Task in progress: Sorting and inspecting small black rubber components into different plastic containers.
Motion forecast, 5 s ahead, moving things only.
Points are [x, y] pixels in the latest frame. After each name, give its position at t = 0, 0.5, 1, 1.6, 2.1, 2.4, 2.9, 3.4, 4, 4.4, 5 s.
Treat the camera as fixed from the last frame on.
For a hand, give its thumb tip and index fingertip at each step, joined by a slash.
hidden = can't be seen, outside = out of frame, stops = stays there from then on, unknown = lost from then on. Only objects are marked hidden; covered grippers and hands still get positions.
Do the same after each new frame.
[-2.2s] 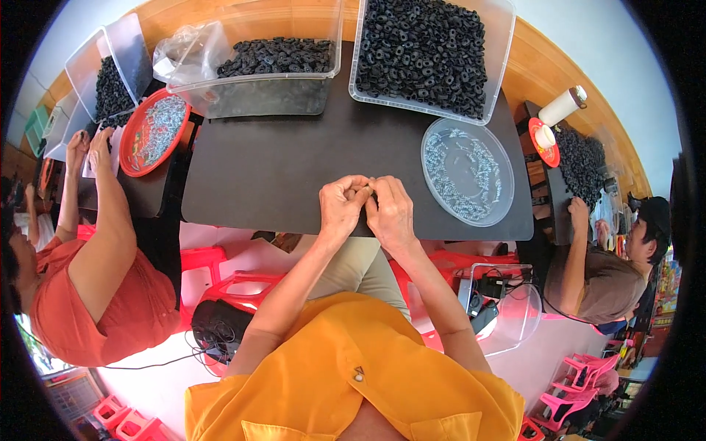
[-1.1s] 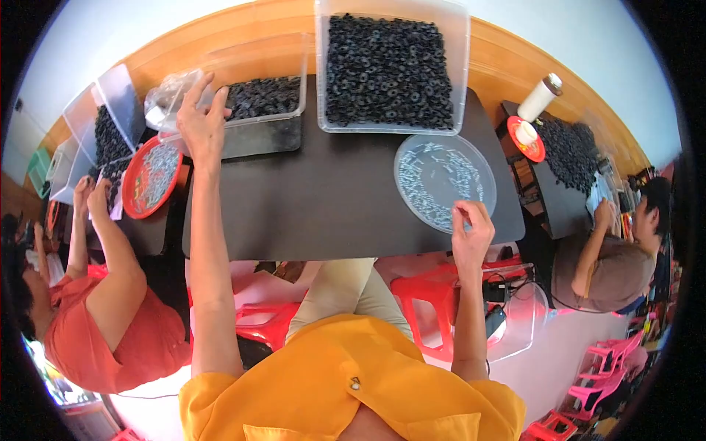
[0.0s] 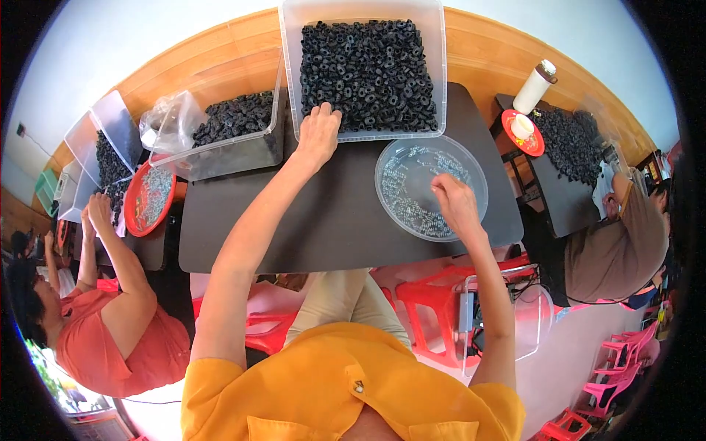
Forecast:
black rubber ring: hidden [332, 163] [346, 225] [337, 227] [336, 231] [337, 232] [338, 232] [333, 228] [336, 233] [339, 234] [342, 236]
black rubber ring: hidden hidden hidden hidden hidden hidden [347, 136] [344, 224] [341, 230] [343, 233] [346, 235]
left hand: [328, 124]/[334, 119] [330, 158]/[342, 154] [345, 227]/[347, 218] [340, 232]/[340, 224] [336, 236]/[335, 228] [337, 237]/[336, 229] [337, 238]/[336, 231] [333, 234]/[332, 226] [338, 239]/[335, 231] [340, 240]/[341, 232] [341, 239]/[342, 234]
right hand: [436, 187]/[439, 184] [430, 203]/[425, 197] [357, 223]/[356, 219] [347, 220]/[351, 215] [338, 144]/[346, 135] [335, 141]/[346, 135] [350, 139]/[345, 134] [345, 220]/[343, 214] [347, 231]/[345, 224] [347, 232]/[349, 228] [349, 231]/[349, 229]

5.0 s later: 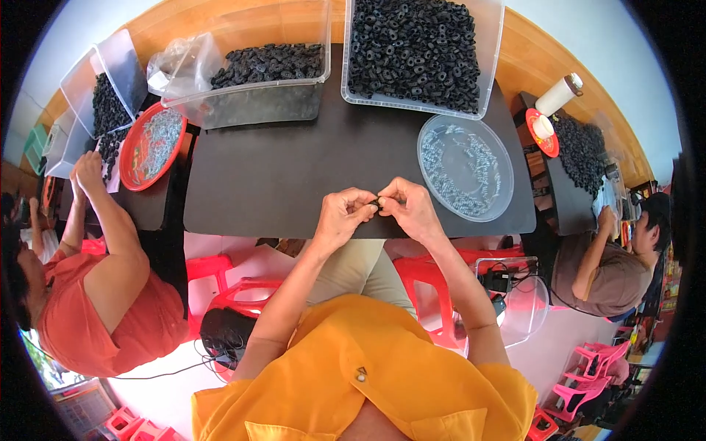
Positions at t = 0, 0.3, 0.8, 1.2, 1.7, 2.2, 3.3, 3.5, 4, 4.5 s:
black rubber ring: hidden hidden hidden hidden hidden hidden hidden [412, 93] [390, 119] [380, 189]
left hand: [372, 206]/[374, 201] [371, 206]/[372, 201] [373, 202]/[372, 194] [369, 197]/[370, 193] [372, 194]/[372, 190] [354, 157]/[356, 160] [406, 93]/[409, 83] [409, 97]/[411, 88] [391, 122]/[391, 118] [378, 190]/[380, 181]
right hand: [382, 199]/[383, 197] [384, 199]/[384, 196] [376, 208]/[381, 191] [373, 207]/[374, 193] [372, 203]/[377, 184] [381, 209]/[397, 178] [439, 142]/[440, 141] [437, 145]/[436, 142] [441, 151]/[441, 146] [442, 157]/[437, 154]

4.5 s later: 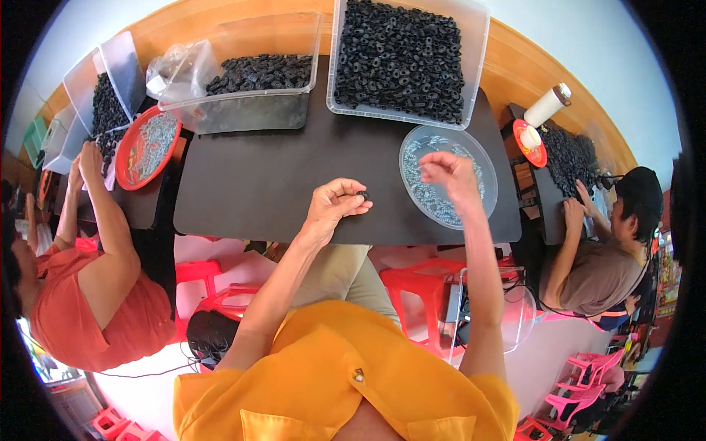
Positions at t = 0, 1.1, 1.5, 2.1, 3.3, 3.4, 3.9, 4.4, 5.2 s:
black rubber ring: hidden hidden hidden hidden [421, 106] [429, 111] [424, 141] [370, 200] [360, 205]
left hand: [361, 197]/[363, 188] [369, 210]/[365, 199] [369, 209]/[365, 201] [357, 207]/[352, 200] unknown
right hand: [426, 166]/[420, 163] [381, 201]/[378, 195] [375, 205]/[376, 200] [381, 111]/[385, 107] [424, 109]/[419, 100] [435, 115]/[429, 106] [427, 136]/[422, 134] [372, 196]/[370, 192] [367, 203]/[368, 198]

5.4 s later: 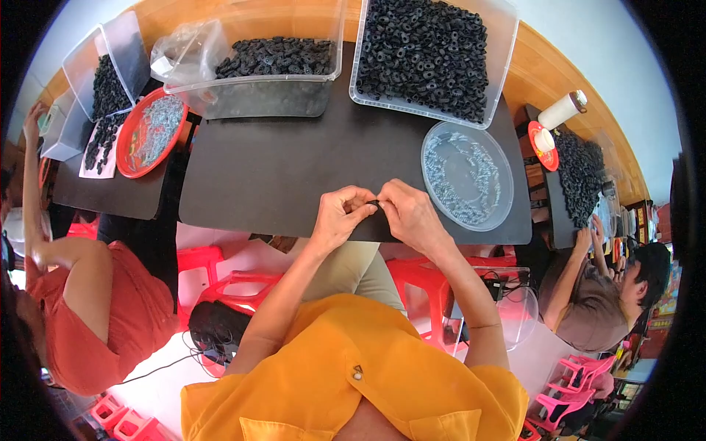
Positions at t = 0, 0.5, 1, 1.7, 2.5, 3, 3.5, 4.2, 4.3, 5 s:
black rubber ring: [373, 203] [372, 199] [361, 195] [372, 190] [374, 193] [369, 196] hidden hidden hidden hidden
left hand: [373, 208]/[373, 200] [371, 204]/[370, 196] [365, 197]/[366, 191] [370, 192]/[371, 186] [368, 194]/[371, 192] [367, 194]/[367, 197] [276, 51]/[273, 49] [403, 62]/[409, 57] [412, 62]/[418, 58] [398, 103]/[400, 92]
right hand: [387, 201]/[388, 199] [382, 206]/[380, 196] [376, 207]/[369, 194] [372, 202]/[376, 177] [374, 200]/[386, 191] [371, 204]/[376, 195] [377, 212]/[389, 195] [379, 210]/[384, 207] [379, 211]/[383, 209] [430, 207]/[432, 207]

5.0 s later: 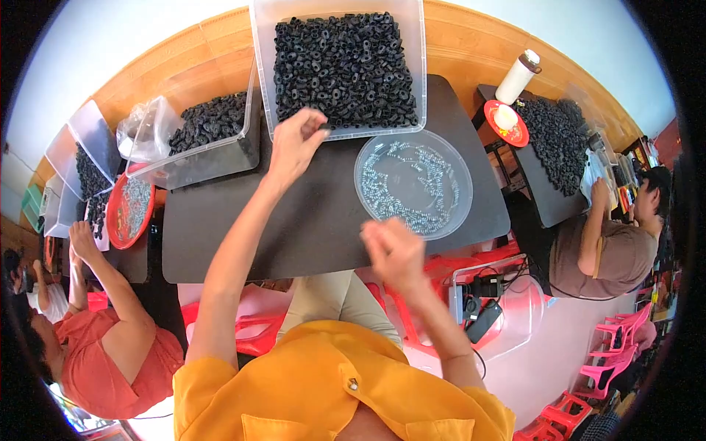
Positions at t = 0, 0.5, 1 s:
black rubber ring: [324, 126] [326, 221] [327, 222]
left hand: [322, 133]/[321, 121] [326, 228]/[328, 214] [328, 230]/[329, 217]
right hand: [372, 229]/[375, 228] [420, 170]/[421, 164] [425, 175]/[420, 171]

